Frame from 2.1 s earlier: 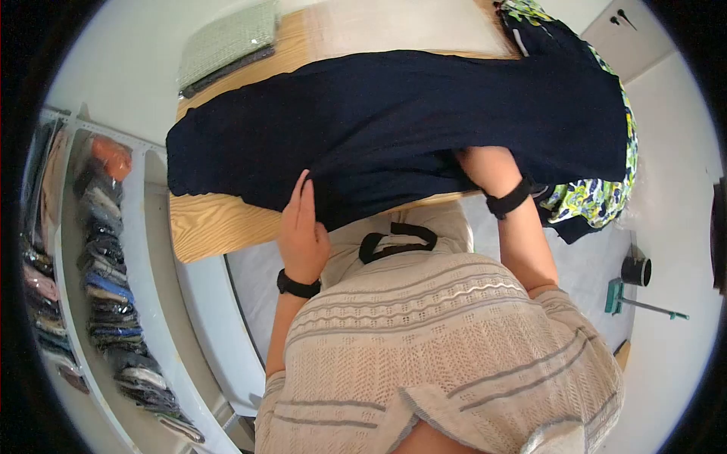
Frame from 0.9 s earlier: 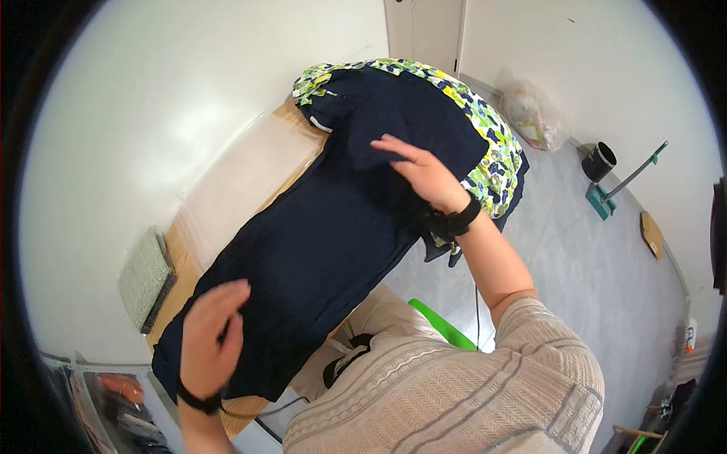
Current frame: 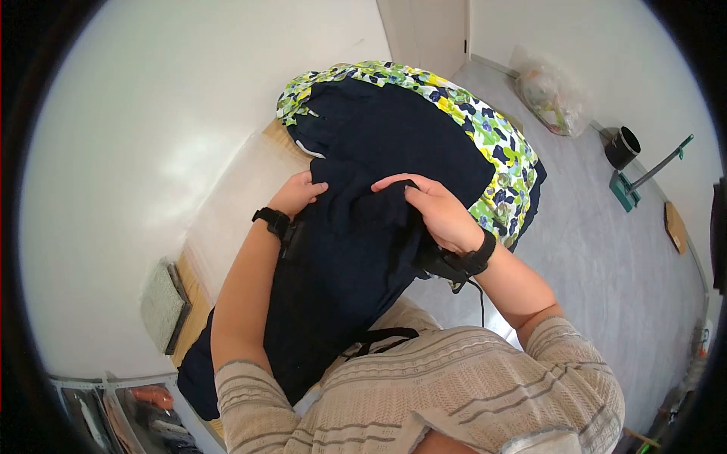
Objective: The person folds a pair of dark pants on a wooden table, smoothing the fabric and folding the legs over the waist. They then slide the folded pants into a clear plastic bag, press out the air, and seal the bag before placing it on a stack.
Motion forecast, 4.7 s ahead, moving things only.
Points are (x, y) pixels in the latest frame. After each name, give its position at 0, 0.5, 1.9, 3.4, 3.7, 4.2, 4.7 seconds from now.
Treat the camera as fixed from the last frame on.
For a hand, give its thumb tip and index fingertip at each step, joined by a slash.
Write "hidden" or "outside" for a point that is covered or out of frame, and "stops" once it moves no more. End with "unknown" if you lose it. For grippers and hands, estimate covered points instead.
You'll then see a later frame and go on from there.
dark navy pants: (338, 258) (345, 254) (354, 225) (316, 293) (316, 293) (300, 305) (254, 345)
left hand: (327, 189)/(327, 178) (374, 94)/(373, 86) (348, 51)/(340, 47) (205, 402)/(203, 393) (202, 399)/(201, 391) (212, 385)/(212, 378) (228, 402)/(224, 393)
right hand: (404, 198)/(379, 192) (482, 174)/(472, 176) (479, 112)/(486, 104) (366, 283)/(372, 258) (287, 285)/(285, 259) (269, 239)/(274, 225) (301, 352)/(291, 351)

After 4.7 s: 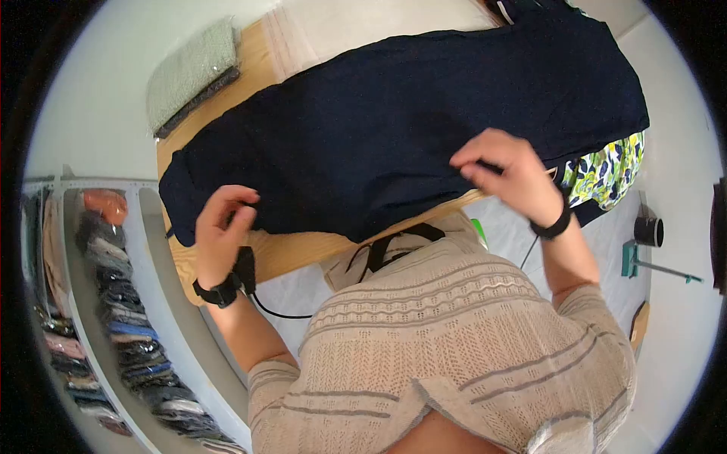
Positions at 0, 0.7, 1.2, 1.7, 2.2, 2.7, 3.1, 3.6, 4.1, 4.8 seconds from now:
dark navy pants: (386, 131) (402, 155) (359, 154) (367, 147) (363, 152) (344, 151) (344, 165) (366, 158) stops
left hand: (250, 212)/(251, 195) (345, 271)/(351, 262) (228, 243)/(214, 228) (229, 227)/(216, 201) (204, 199)/(180, 172) (205, 221)/(175, 186) (226, 244)/(218, 204) (299, 266)/(292, 253) (319, 268)/(319, 233) (299, 259)/(301, 241)
right hand: (469, 171)/(460, 163) (480, 202)/(477, 194) (479, 210)/(468, 192) (476, 213)/(465, 207) (357, 91)/(355, 84) (340, 67)/(343, 69) (437, 216)/(401, 183) (461, 202)/(449, 180) (461, 205)/(457, 190) (484, 190)/(467, 176)

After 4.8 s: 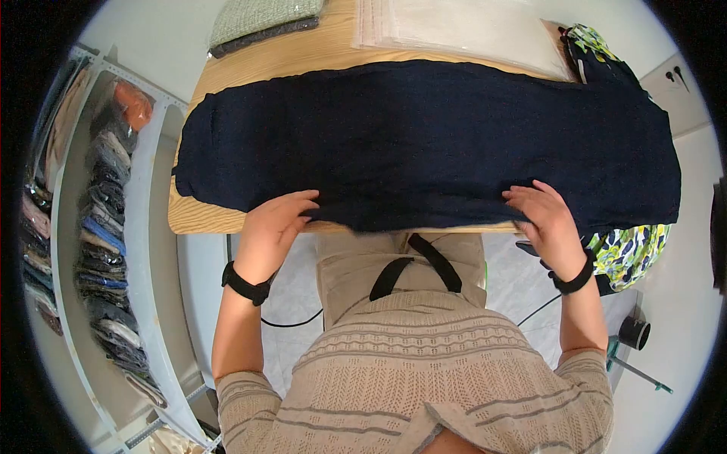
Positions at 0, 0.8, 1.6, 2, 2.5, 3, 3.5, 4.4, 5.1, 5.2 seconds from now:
dark navy pants: (420, 143) (424, 131) (395, 129) (394, 131) (368, 133) (361, 127) (361, 127) (364, 128) (387, 137) (388, 136)
left hand: (303, 220)/(314, 202) (300, 173)/(288, 181) (250, 192)/(247, 187) (255, 194)/(253, 188) (247, 185)/(244, 191) (200, 200)/(203, 190) (166, 193)/(163, 183) (168, 184)/(171, 178) (281, 180)/(276, 164) (281, 178)/(277, 168)
right hand: (519, 223)/(509, 202) (508, 153)/(519, 158) (508, 154)/(521, 163) (511, 154)/(522, 162) (377, 157)/(384, 126) (372, 118)/(387, 121) (374, 123)/(387, 121) (373, 120)/(387, 121) (369, 118)/(389, 125) (366, 119)/(383, 125)

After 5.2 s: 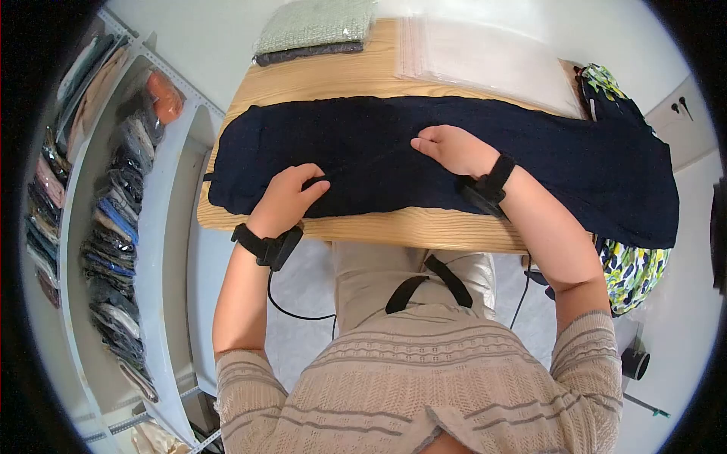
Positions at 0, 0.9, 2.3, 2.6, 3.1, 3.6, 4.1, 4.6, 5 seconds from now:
dark navy pants: (426, 161) (502, 154) (488, 170) (477, 169) (468, 166) (461, 166) (455, 164) (516, 168) (525, 175)
left hand: (328, 187)/(322, 178) (393, 186)/(407, 157) (379, 229)/(377, 217) (372, 203)/(366, 198) (347, 199)/(341, 188) (332, 185)/(321, 187) (327, 188)/(319, 185) (439, 245)/(444, 198) (438, 248)/(441, 202)
right hand: (410, 143)/(422, 151) (471, 220)/(467, 185) (534, 245)/(533, 230) (536, 226)/(542, 221) (537, 211)/(541, 216) (535, 214)/(540, 214) (410, 239)/(404, 199) (480, 234)/(494, 193) (578, 247)/(585, 238)

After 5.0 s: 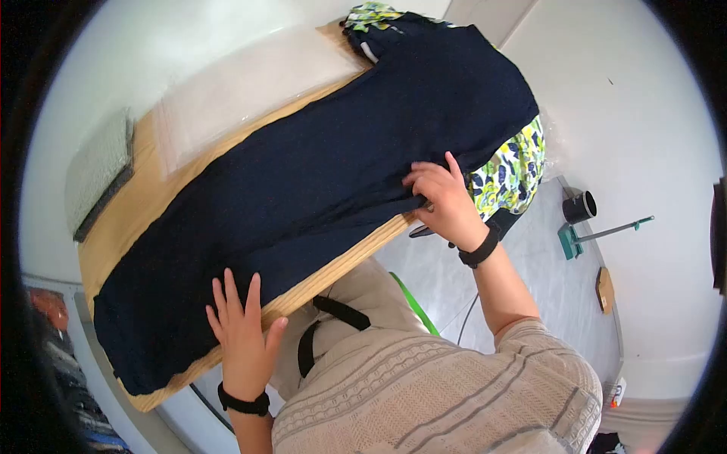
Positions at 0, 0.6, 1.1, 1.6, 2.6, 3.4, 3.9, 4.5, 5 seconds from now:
dark navy pants: (307, 191) (313, 182) (298, 189) (265, 212) (245, 229) (257, 228) (251, 233) stops
right hand: (420, 205)/(419, 193) (523, 113)/(525, 115) (520, 65)/(505, 62) (388, 198)/(347, 178) (457, 154)/(474, 138) (462, 182)/(445, 170) (434, 174)/(416, 167) (428, 211)/(414, 207) (347, 237)/(335, 210)

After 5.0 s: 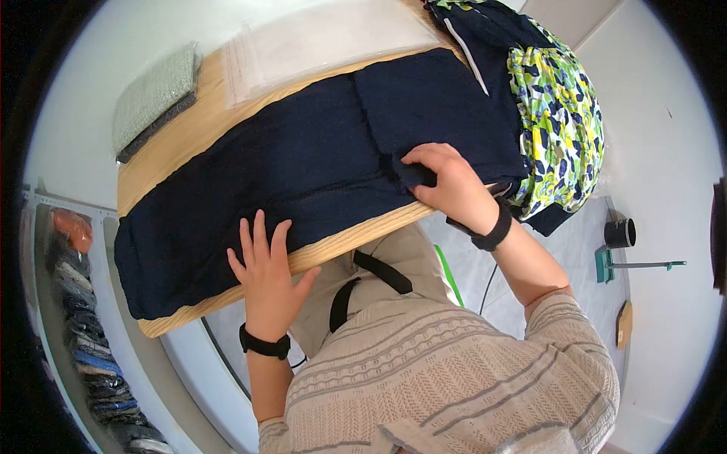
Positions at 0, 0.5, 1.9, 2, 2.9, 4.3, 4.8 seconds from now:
dark navy pants: (318, 161) (317, 161) (313, 164) (308, 165) (236, 199) (258, 194) (263, 191)
right hand: (415, 189)/(408, 160) (410, 172)/(418, 165) (495, 153)/(496, 140) (498, 129)/(498, 113) (302, 256)/(265, 230) (382, 181)/(378, 179) (391, 181)/(391, 180)

